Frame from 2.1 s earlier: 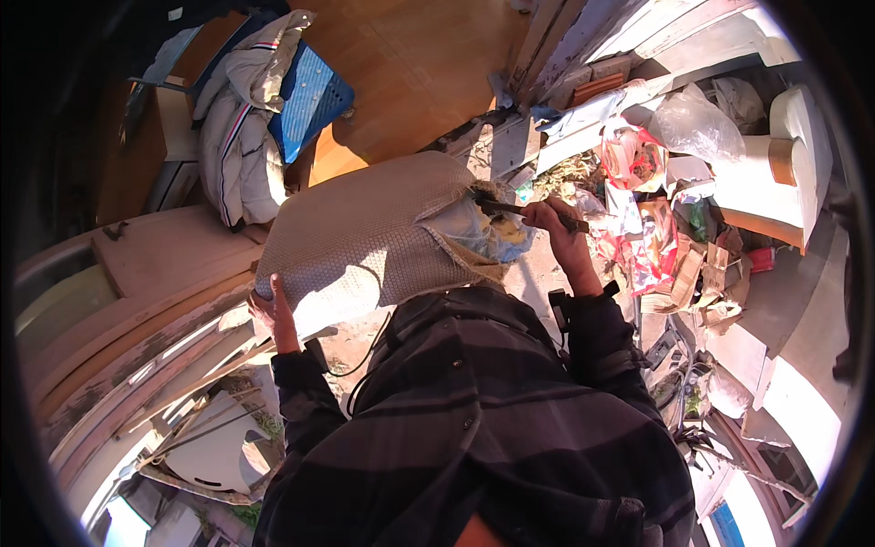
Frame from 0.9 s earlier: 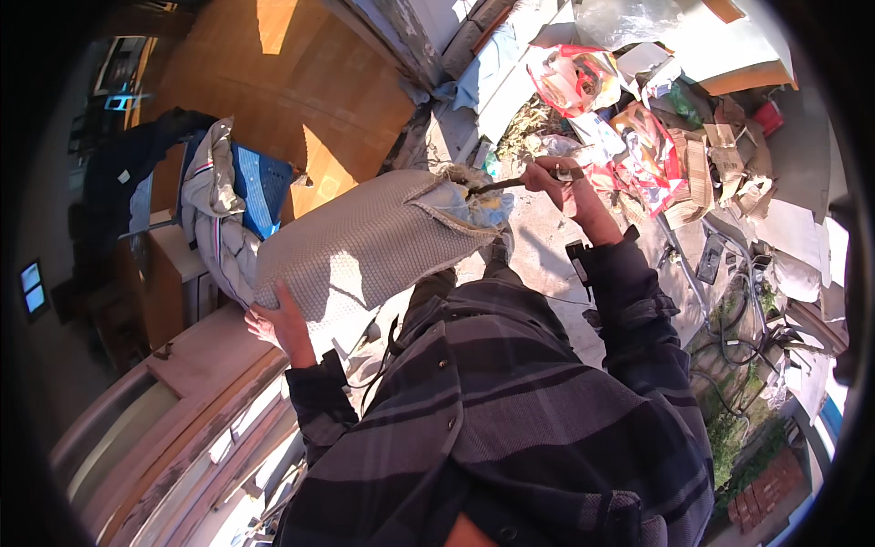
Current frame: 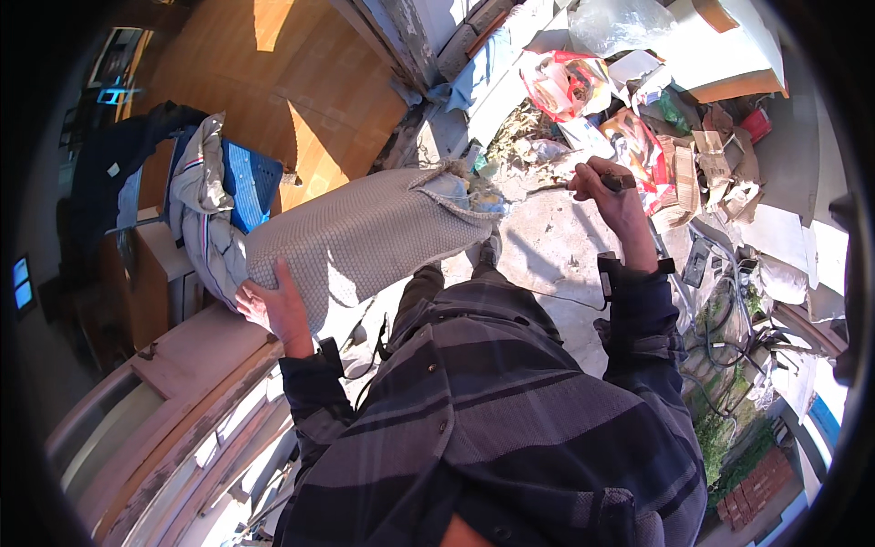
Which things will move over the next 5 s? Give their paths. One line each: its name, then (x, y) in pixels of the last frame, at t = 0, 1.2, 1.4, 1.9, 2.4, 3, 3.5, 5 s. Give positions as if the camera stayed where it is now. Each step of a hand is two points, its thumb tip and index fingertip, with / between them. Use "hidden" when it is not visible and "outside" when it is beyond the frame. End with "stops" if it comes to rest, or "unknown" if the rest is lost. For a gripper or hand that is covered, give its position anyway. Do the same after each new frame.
gray quilted cushion: (360, 241) (359, 241) (360, 241) (361, 246) (372, 236) (382, 230) (373, 240) (345, 255)
wooden stick: (567, 185) (530, 187) (622, 155) (628, 185) (558, 229) (548, 208) (551, 242) (497, 243)
left hand: (282, 263)/(243, 277) (280, 265)/(248, 281) (281, 264)/(248, 281) (281, 273)/(247, 288) (313, 241)/(270, 252) (309, 241)/(268, 252) (286, 262)/(254, 274) (245, 314)/(230, 318)
right hand: (580, 167)/(579, 186) (550, 164)/(548, 183) (605, 156)/(608, 174) (620, 186)/(621, 199) (557, 235)/(557, 233) (544, 242)/(547, 242) (584, 255)/(564, 255) (548, 270)/(537, 261)

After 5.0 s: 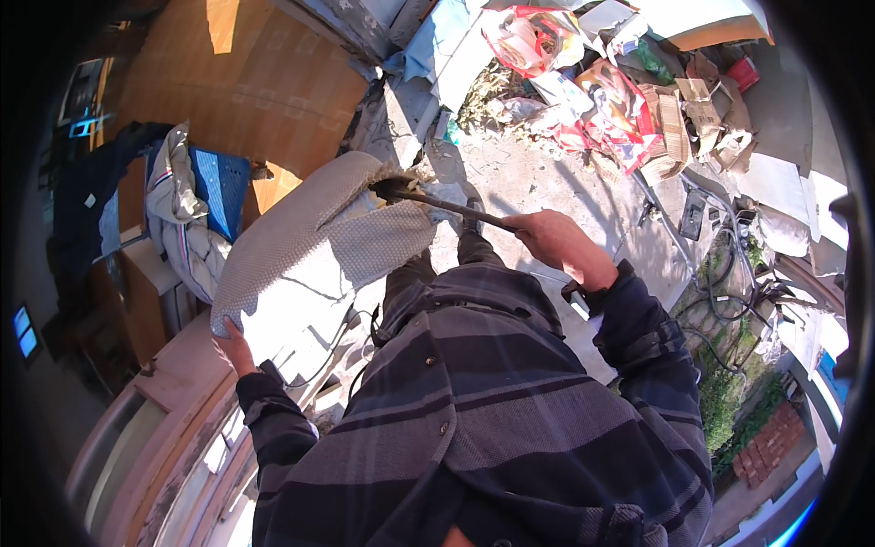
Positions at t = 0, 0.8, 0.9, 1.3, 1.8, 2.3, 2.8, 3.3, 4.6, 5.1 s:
gray quilted cushion: (319, 242) (323, 239) (324, 237) (324, 238) (318, 249) (311, 260) (304, 264) (297, 265) stops
wooden stick: (462, 211) (483, 206) (460, 201) (624, 185) (484, 195) (450, 207) (429, 199) hidden (477, 189) (471, 178)
left hand: (226, 317)/(215, 323) (239, 306)/(224, 320) (241, 306)/(226, 322) (245, 305)/(229, 322) (251, 309)/(230, 323) (264, 314)/(244, 328) (264, 320)/(244, 329) (265, 322)/(245, 331) (259, 327)/(243, 334) (245, 319)/(227, 322)
right hand: (522, 234)/(509, 225) (535, 218)/(523, 208) (499, 210)/(487, 206) (665, 220)/(658, 204) (538, 202)/(522, 194) (463, 214)/(458, 206) (430, 206)/(427, 199) (420, 200)/(426, 197) (507, 202)/(528, 198) (514, 188)/(538, 185)

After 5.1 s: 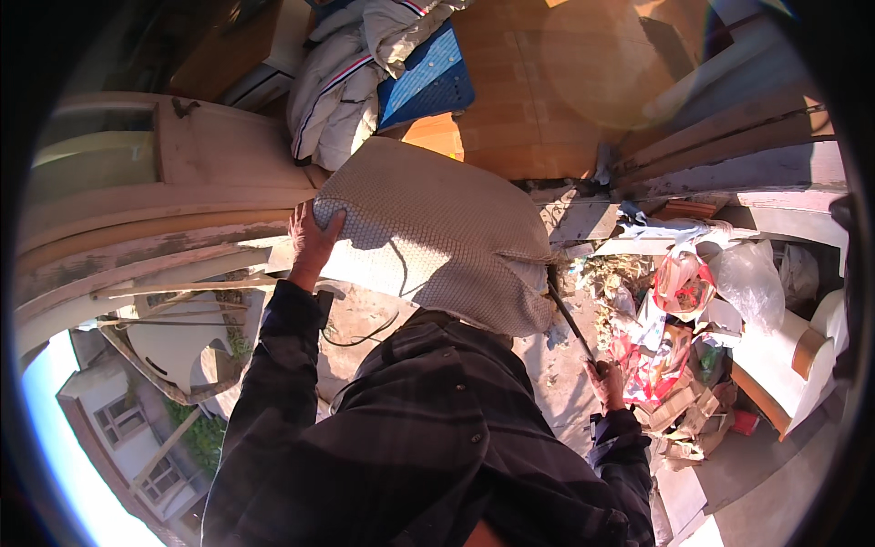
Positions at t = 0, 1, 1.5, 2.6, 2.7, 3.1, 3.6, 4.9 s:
gray quilted cushion: (435, 235) (437, 245) (444, 242) (453, 244) (454, 242) (452, 241) (470, 244) (492, 249)
wooden stick: (574, 328) (585, 365) (588, 362) (578, 343) (579, 335) (575, 326) (567, 279) (595, 330)
left hand: (340, 215)/(318, 192) (373, 256)/(346, 202) (386, 240)/(350, 192) (392, 257)/(355, 201) (396, 256)/(355, 200) (400, 256)/(359, 199) (381, 250)/(351, 199) (395, 228)/(365, 180)
right hand: (588, 367)/(598, 379) (583, 385)/(591, 399) (586, 386)/(594, 402) (573, 350)/(582, 365) (575, 346)/(586, 361) (573, 331)/(578, 344) (549, 292)/(551, 298) (601, 348)/(599, 338)

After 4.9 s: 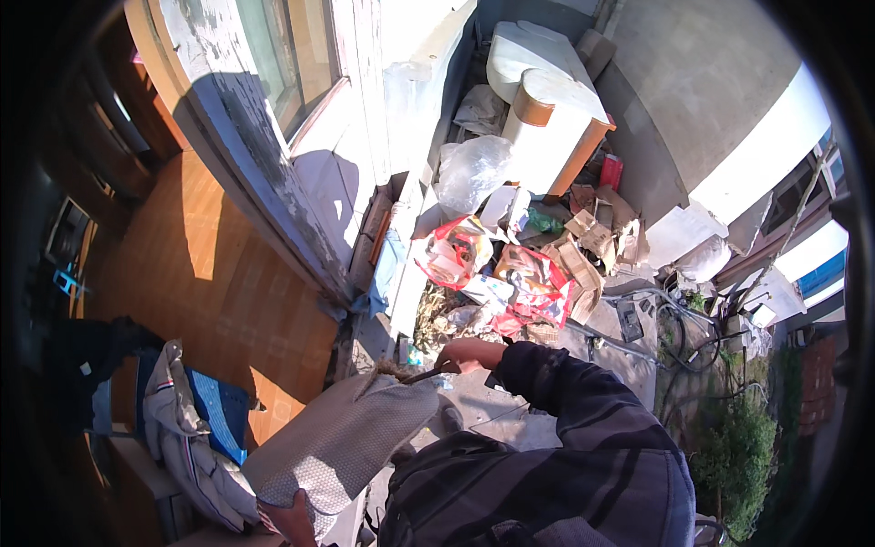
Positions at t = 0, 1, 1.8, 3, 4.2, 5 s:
gray quilted cushion: (342, 438) (331, 452) (314, 470) stops
wooden stick: (429, 373) (417, 400) hidden (411, 361) (424, 358) hidden
left hand: (297, 497)/(254, 496) (298, 507)/(255, 505) (323, 484)/(273, 490) (313, 472)/(263, 478) (310, 483)/(263, 486) (313, 475)/(265, 480)
right hand: (445, 371)/(441, 369) (428, 403)/(422, 399) (412, 377)/(419, 374) (415, 361)/(417, 359) (434, 354)/(433, 355) (421, 358)/(418, 357)

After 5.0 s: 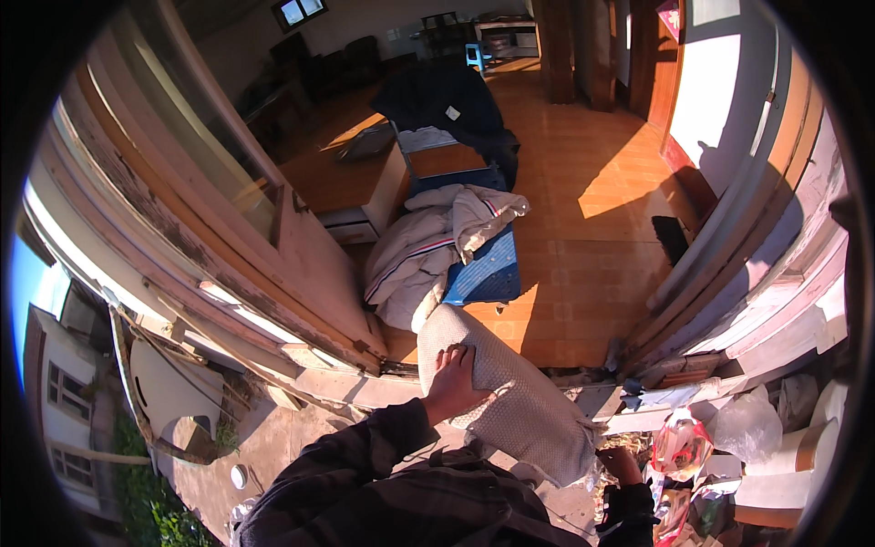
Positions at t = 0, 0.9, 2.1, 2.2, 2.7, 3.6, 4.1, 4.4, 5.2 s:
gray quilted cushion: (503, 398) (513, 397) (517, 400) (516, 399) (518, 401) (521, 400) (536, 416) (545, 422) (524, 411)
wooden stick: hidden (620, 484) (597, 493) (615, 500) (602, 490) (591, 485) (635, 501) (613, 494) (590, 486)
left hand: (492, 396)/(471, 347) (520, 408)/(503, 359) (536, 429)/(524, 382) (539, 429)/(527, 382) (543, 427)/(529, 381) (539, 428)/(527, 383) (532, 427)/(522, 378) (531, 432)/(524, 382) (510, 436)/(500, 389)
right hand: (601, 458)/(600, 455) (625, 494)/(625, 492) (601, 501)/(601, 503) (620, 516)/(622, 519) (606, 501)/(604, 505) (595, 494)/(596, 496) (645, 526)/(651, 531) (619, 512)/(623, 516) (594, 494)/(597, 501)

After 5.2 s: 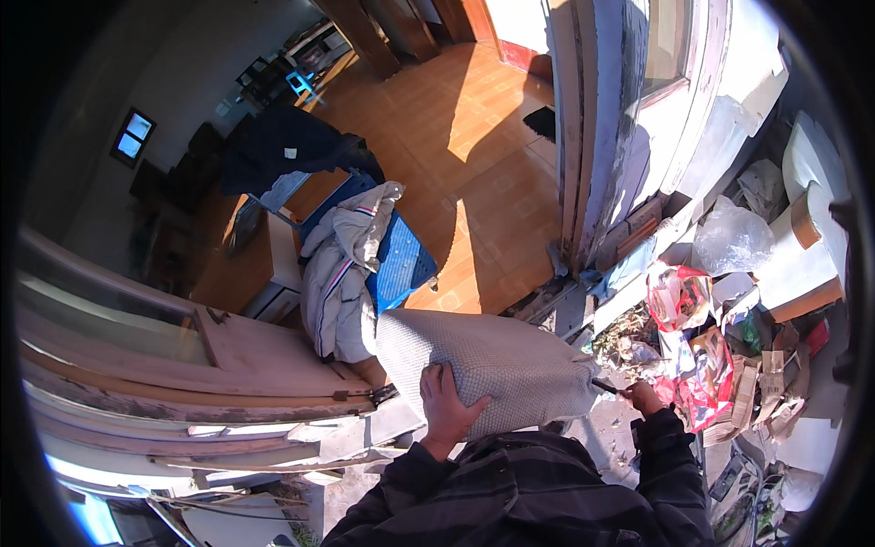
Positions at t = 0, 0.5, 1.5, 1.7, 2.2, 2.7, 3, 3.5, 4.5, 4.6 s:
gray quilted cushion: (483, 372) (490, 370) (468, 369) (468, 369) (499, 375) (516, 379) (540, 376) (566, 357) (584, 351) (585, 354)
wooden stick: (610, 388) (657, 380) (622, 380) (614, 392) (646, 378) (666, 412) (719, 386) (733, 445) (657, 526) (639, 505)
left hand: (487, 400)/(448, 367) (497, 394)/(459, 362) (492, 396)/(454, 363) (503, 399)/(465, 365) (491, 402)/(452, 367) (504, 409)/(469, 370) (553, 396)/(529, 356) (626, 354)/(625, 314) (650, 339)/(651, 307) (648, 343)/(650, 311)
right hand: (618, 393)/(627, 396) (692, 391)/(702, 392) (631, 387)/(638, 391) (625, 398)/(630, 400) (684, 383)/(687, 384) (688, 425)/(692, 427) (695, 436)/(692, 437) (682, 453)/(673, 452) (628, 484)/(618, 480) (612, 465)/(604, 462)

